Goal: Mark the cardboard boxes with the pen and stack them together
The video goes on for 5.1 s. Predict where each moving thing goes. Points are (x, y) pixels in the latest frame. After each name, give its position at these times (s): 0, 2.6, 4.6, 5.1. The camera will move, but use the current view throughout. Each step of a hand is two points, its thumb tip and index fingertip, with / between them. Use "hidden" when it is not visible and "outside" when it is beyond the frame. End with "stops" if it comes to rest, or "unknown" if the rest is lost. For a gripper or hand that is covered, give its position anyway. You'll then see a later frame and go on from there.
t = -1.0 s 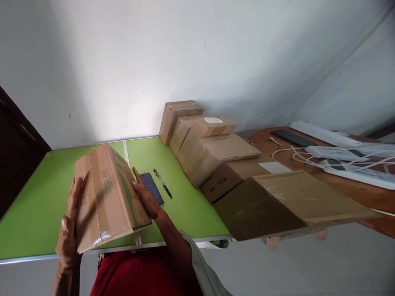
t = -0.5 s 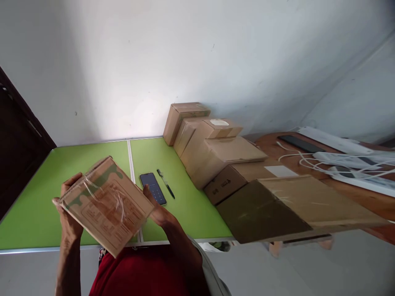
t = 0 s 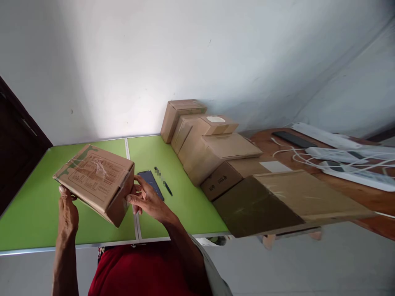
cardboard box with green print: (96, 183) (128, 191) (126, 199) (125, 198)
pen: (164, 181) (164, 181) (142, 182) (159, 173)
left hand: (62, 187)/(82, 184) (114, 169)/(99, 149) (115, 186)/(93, 161) (114, 187)/(92, 161)
right hand: (125, 195)/(124, 179) (116, 171)/(139, 150) (119, 184)/(115, 183) (133, 172)/(136, 177)

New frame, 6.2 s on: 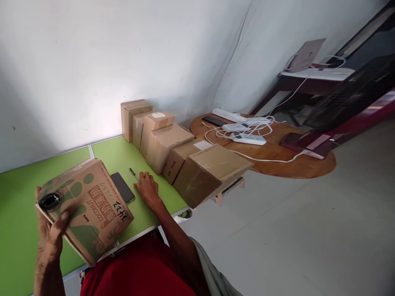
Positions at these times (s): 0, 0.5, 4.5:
cardboard box with green print: (86, 210) (86, 211) (35, 207)
smartphone: (122, 187) (119, 185) (135, 189)
left hand: (68, 208)/(43, 188) (67, 209)/(42, 188) outside/(19, 220)
right hand: (135, 184)/(137, 180) (118, 199)/(124, 195) (51, 202)/(54, 185)

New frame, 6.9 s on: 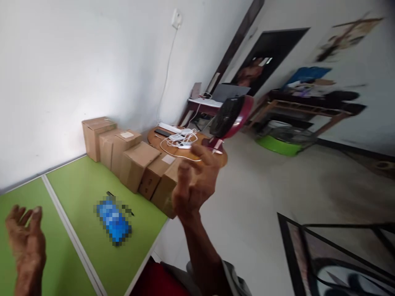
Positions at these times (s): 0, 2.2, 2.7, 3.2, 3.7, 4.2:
plain taped cardboard box: (165, 191) outside (51, 284) (57, 262) outside (55, 293)
right hand: (184, 166)/(195, 145) (69, 294)/(64, 204) (85, 233)/(64, 249) (89, 232)/(72, 231) outside (54, 248)/(56, 208)

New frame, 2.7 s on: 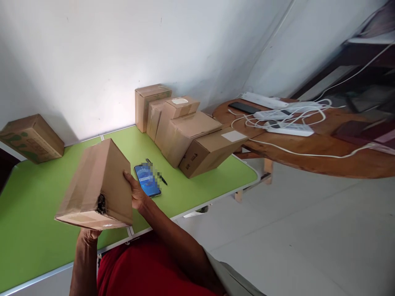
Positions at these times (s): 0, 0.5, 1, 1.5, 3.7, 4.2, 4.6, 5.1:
plain taped cardboard box: (99, 186) (102, 174) (80, 187) (100, 189) (99, 186) (105, 191) stops
pen: (158, 173) (158, 173) (158, 173) (158, 173) (158, 173) (156, 169) (155, 166) (142, 167)
right hand: (120, 168)/(108, 175) (123, 168)/(113, 167) (101, 215)/(99, 209) (101, 166)/(105, 150) (100, 174)/(108, 146) (133, 163)/(133, 155) (162, 175)/(160, 177) (124, 166)/(121, 166)

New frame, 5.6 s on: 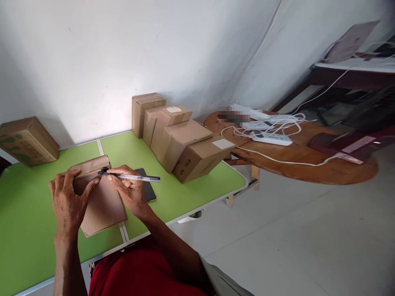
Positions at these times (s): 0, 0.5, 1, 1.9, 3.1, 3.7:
plain taped cardboard box: (99, 197) (99, 196) (98, 196) (97, 197) (88, 202) (99, 199)
pen: (131, 177) (143, 171) (155, 162) (160, 175) stops
smartphone: (147, 187) (147, 187) (147, 187) (140, 187) (118, 200) (147, 184)
left hand: (96, 178)/(82, 172) (97, 178)/(81, 170) (95, 177)/(82, 170) (93, 178)/(80, 171) (94, 183)/(79, 173) (102, 185)/(79, 172)
right hand: (108, 177)/(105, 174) (118, 173)/(118, 177) (157, 174)/(157, 174) (137, 192)/(142, 191) (111, 230)/(108, 189) (140, 186)/(143, 183)

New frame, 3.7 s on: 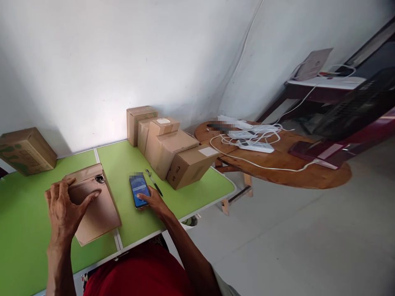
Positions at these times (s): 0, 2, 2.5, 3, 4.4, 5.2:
plain taped cardboard box: (94, 205) (20, 177) (24, 166) stops
flat cardboard box with white label: (191, 167) (191, 167) (191, 167) (191, 167) (87, 187) (94, 187)
left hand: (97, 191)/(76, 179) (4, 181)/(2, 185) unknown
right hand: (135, 193)/(138, 190) (11, 177)/(28, 173) (51, 196)/(56, 201) (179, 156)/(184, 147) (135, 174)/(131, 163) (102, 189)/(111, 181)

